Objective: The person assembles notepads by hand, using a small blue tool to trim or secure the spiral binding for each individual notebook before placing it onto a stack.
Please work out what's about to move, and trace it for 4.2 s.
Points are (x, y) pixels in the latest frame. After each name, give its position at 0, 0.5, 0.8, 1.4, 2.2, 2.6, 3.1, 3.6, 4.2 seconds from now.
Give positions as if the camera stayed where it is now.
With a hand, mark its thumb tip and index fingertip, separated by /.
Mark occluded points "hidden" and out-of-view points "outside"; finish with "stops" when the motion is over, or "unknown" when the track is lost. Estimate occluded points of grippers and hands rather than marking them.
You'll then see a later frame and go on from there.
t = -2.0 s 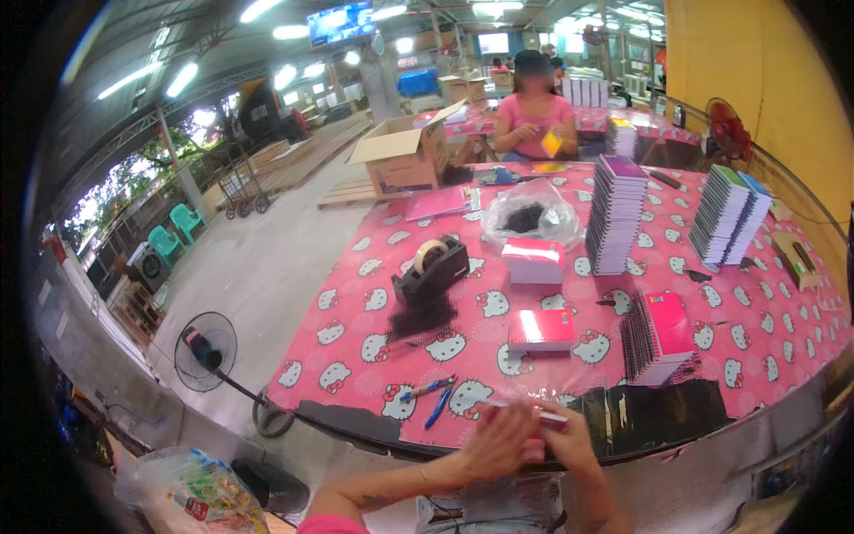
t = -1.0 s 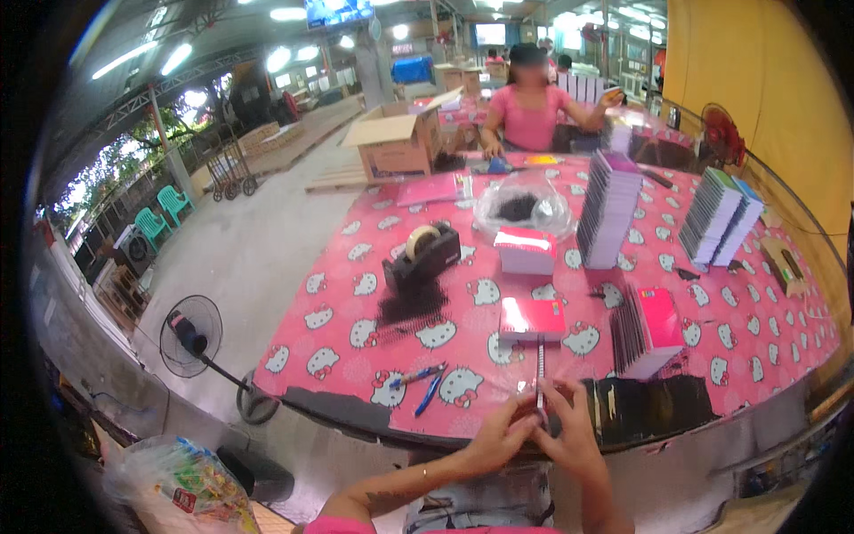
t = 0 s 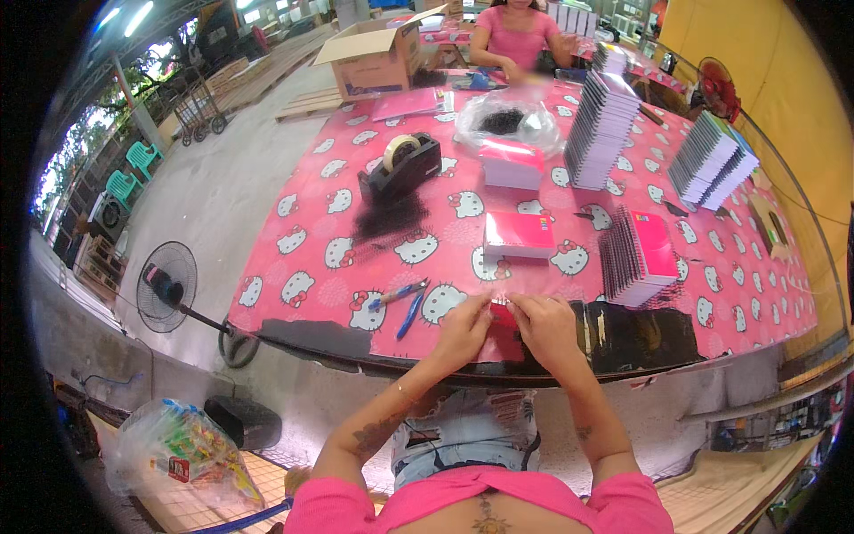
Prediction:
blue-handled pliers: (411, 306) (434, 321) (486, 331) (478, 325) (424, 300) stops
pink spiral notepad: (507, 327) (503, 319) (509, 332) (505, 332) (522, 314) (682, 241) (650, 226) (646, 237) (655, 244)
left hand: (485, 315)/(486, 292) (434, 317)/(436, 300) (469, 329)/(485, 320) (471, 328)/(480, 318) (500, 392)/(495, 381) (499, 394)/(499, 380) (496, 393)/(496, 372) (498, 390)/(500, 373) (528, 263)/(536, 243)
right hand: (511, 309)/(511, 297) (507, 306)/(510, 296) (505, 305)/(508, 296) (504, 304)/(507, 298) (537, 316)/(539, 299) (691, 232)/(688, 218) (639, 250)/(630, 240) (646, 237)/(657, 215) (559, 310)/(567, 283)

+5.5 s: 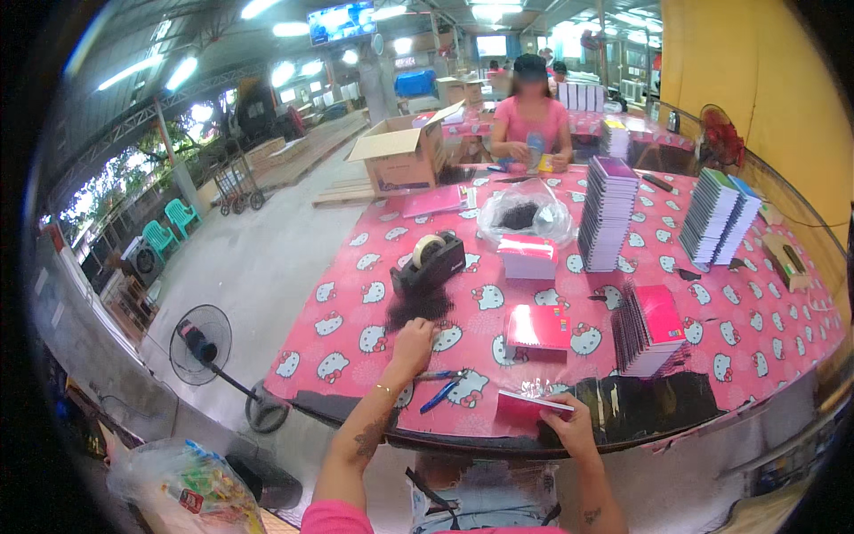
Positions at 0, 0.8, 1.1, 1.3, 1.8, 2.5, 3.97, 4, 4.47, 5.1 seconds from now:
pink spiral notepad: (531, 410) (521, 411) (520, 417) (520, 416) (510, 414) (523, 414) (513, 409) (530, 414) (502, 413) (524, 441)
black spiral binding coil: hidden (477, 383) (469, 406) (470, 404) (470, 400) (501, 402) (495, 397) (495, 397) (493, 402) (528, 405)
left hand: (437, 334)/(431, 327) (478, 390)/(478, 377) (475, 405)/(477, 395) (477, 404)/(479, 395) (476, 403)/(478, 392) (498, 406)/(497, 393) (534, 466)/(532, 417) (533, 457)/(527, 408) (529, 455)/(524, 410) (532, 414)/(528, 401)
right hand: (540, 414)/(543, 404) (534, 418)/(533, 405) (530, 419)/(529, 410) (532, 419)/(531, 409) (524, 420)/(521, 406) (532, 421)/(530, 409) (527, 418)/(522, 406) (525, 422)/(520, 408) (520, 423)/(517, 404) (555, 415)/(547, 394)

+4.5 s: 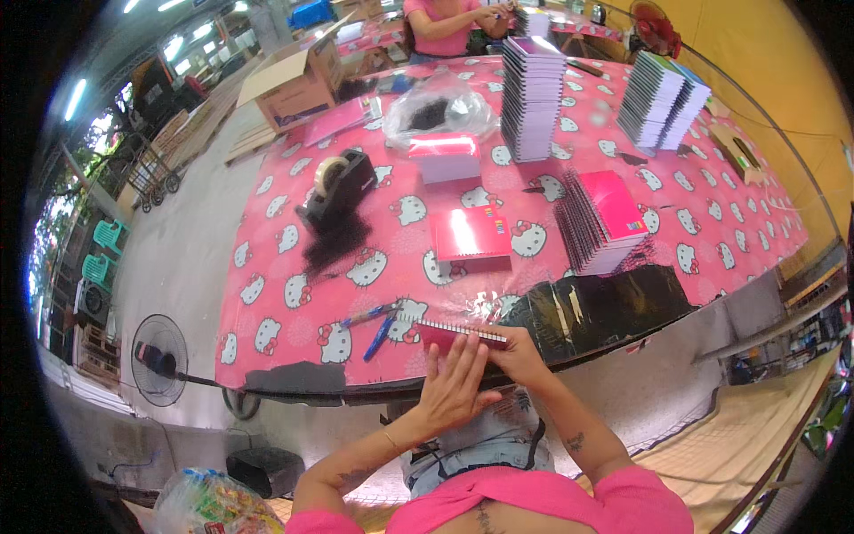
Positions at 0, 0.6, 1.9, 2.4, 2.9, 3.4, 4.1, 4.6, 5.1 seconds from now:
blue-handled pliers: (382, 327) (382, 327) (457, 340) (395, 322) (389, 326) (365, 347) stops
pink spiral notepad: (456, 339) (486, 373) (487, 337) (629, 192) (609, 198) (610, 197) (618, 204) stops
pink spiral notepad: (471, 232) (471, 232) (471, 232) (471, 232) (471, 232) (481, 232) (486, 319) stops
black spiral binding coil: (444, 327) (481, 329) (479, 314) (605, 200) (594, 204) stops
left hand: (497, 382)/(479, 333) (488, 341)/(480, 325) (455, 352)/(457, 335) (407, 333)/(397, 312) (407, 335)/(393, 314) (479, 269)/(480, 244) (372, 251)/(369, 238) (436, 315)/(437, 301) (435, 311)/(434, 298)
right hand: (479, 345)/(471, 325) (515, 340)/(500, 315) (483, 323)/(484, 310) (639, 181)/(641, 172) (595, 221)/(609, 181) (588, 226)/(604, 187) (504, 318)/(513, 294) (497, 321)/(492, 307) (497, 322)/(493, 309)

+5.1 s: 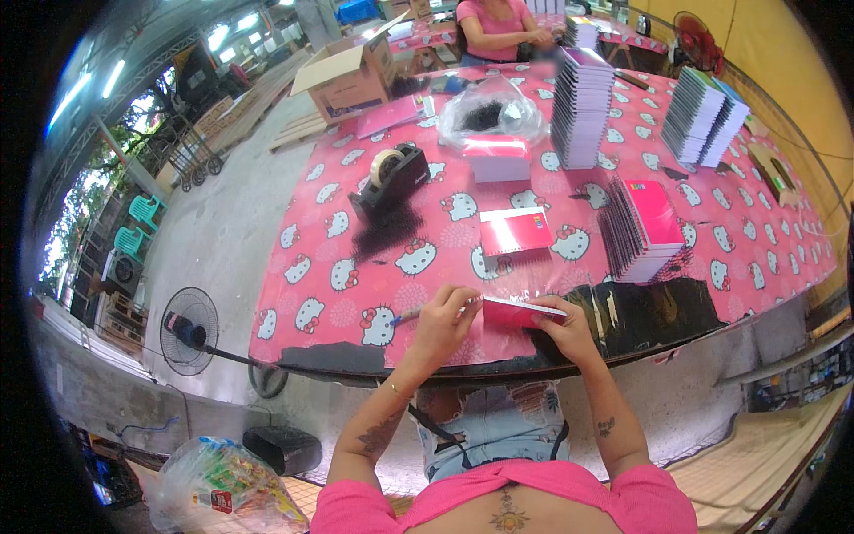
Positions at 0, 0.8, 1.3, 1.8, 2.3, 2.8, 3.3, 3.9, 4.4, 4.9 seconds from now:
blue-handled pliers: (407, 316) (407, 316) (407, 316) (407, 316) (407, 316) (407, 316) (407, 316) (407, 316) (424, 311) (475, 332)
pink spiral notepad: (520, 315) (513, 333) (525, 330) (518, 340) (522, 333) (515, 315) (534, 300) (508, 324) (508, 323) (513, 334)
black spiral binding coil: (471, 303) (481, 317) (507, 307) (514, 305) (521, 303) (528, 301) (535, 285) (500, 302) stops
left hand: (476, 305)/(476, 292) (488, 323)/(483, 303) (514, 342)/(491, 291) (519, 334)/(493, 281) (530, 360)/(514, 305) (548, 378)/(540, 313) (537, 340)/(527, 300) (495, 317)/(497, 300) (466, 315)/(460, 294) (471, 326)/(489, 331)
right hand: (534, 321)/(531, 308) (529, 334)/(525, 320) (526, 331)/(526, 315) (519, 339)/(519, 320) (519, 338)/(521, 307) (532, 327)/(547, 288) (514, 344)/(535, 293) (511, 314)/(508, 296) (504, 309)/(506, 293) (501, 304)/(505, 294)

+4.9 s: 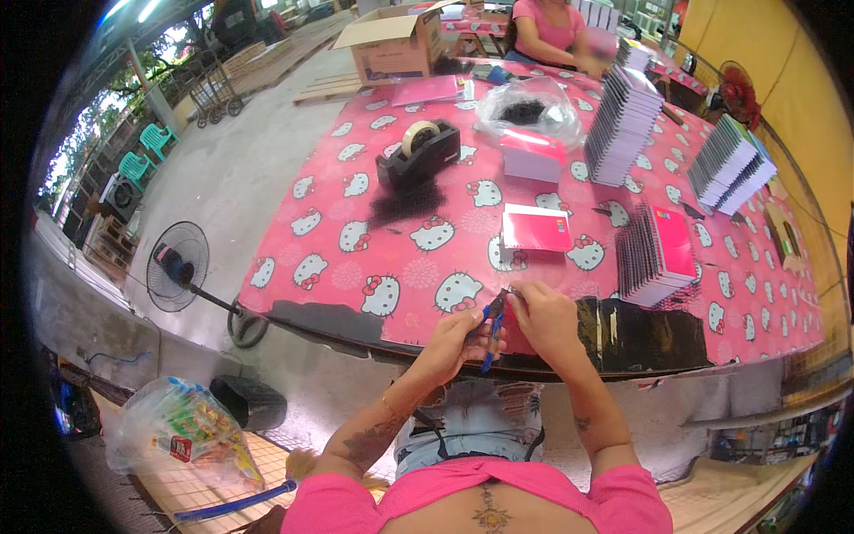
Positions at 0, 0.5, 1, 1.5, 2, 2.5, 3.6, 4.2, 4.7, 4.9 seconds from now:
blue-handled pliers: (494, 318) (487, 319) (489, 319) (490, 319) (489, 320) (491, 306) (431, 299) stops
pink spiral notepad: (518, 328) (513, 326) (514, 325) (513, 325) (514, 327) (510, 321) (513, 334) (629, 279) (704, 220) (711, 234)
black spiral binding coil: (511, 292) (511, 291) (509, 290) (507, 291) (508, 290) (508, 289) (518, 317) (625, 232) (682, 215) (704, 213)
left hand: (478, 312)/(494, 321) (479, 314)/(490, 324) (473, 306)/(491, 317) (473, 306)/(490, 316) (474, 309)/(489, 320) (482, 313)/(490, 313) (508, 319)/(511, 308) (485, 315)/(485, 301) stops
right hand: (511, 297)/(517, 287) (511, 296)/(516, 287) (511, 297)/(517, 288) (510, 297)/(515, 288) (511, 296)/(515, 288) (510, 296)/(514, 287) (524, 328)/(524, 313) (645, 294)/(649, 283) (722, 222)/(717, 214) (723, 208)/(718, 197)

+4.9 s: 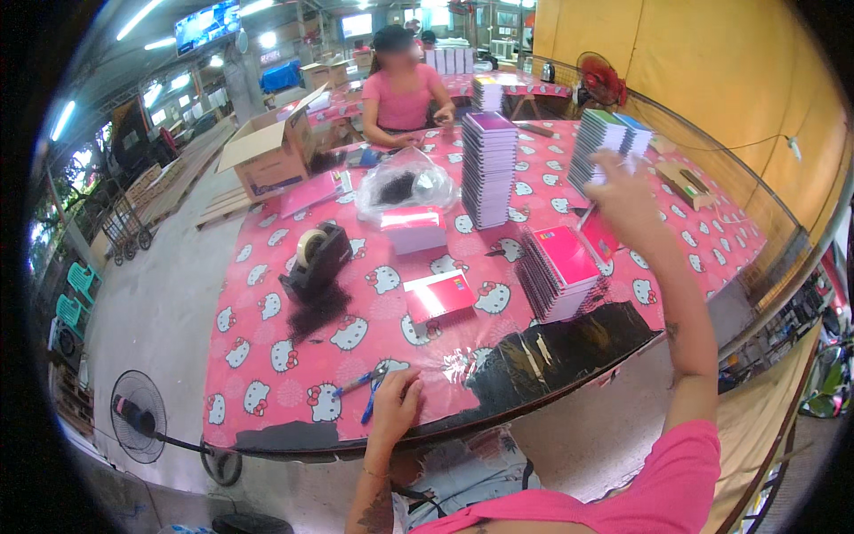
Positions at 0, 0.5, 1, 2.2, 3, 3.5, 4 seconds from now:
pink spiral notepad: (599, 231) (560, 248) (566, 256) stops
pink unbound notepad: (439, 295) (439, 295) (446, 291) (458, 385) (463, 390) (475, 401) (476, 408)
black spiral binding coil: (586, 216) (542, 255) (547, 262) stops
left hand: (419, 385)/(416, 373) (420, 382)/(417, 372) (448, 314)/(451, 292) (449, 393)/(450, 374) stops
right hand: (602, 203)/(594, 195) (557, 259)/(546, 258) (516, 372)/(500, 364) (477, 374)/(470, 349) (454, 478)/(441, 456) (509, 422)/(519, 405) (509, 420)/(517, 403)

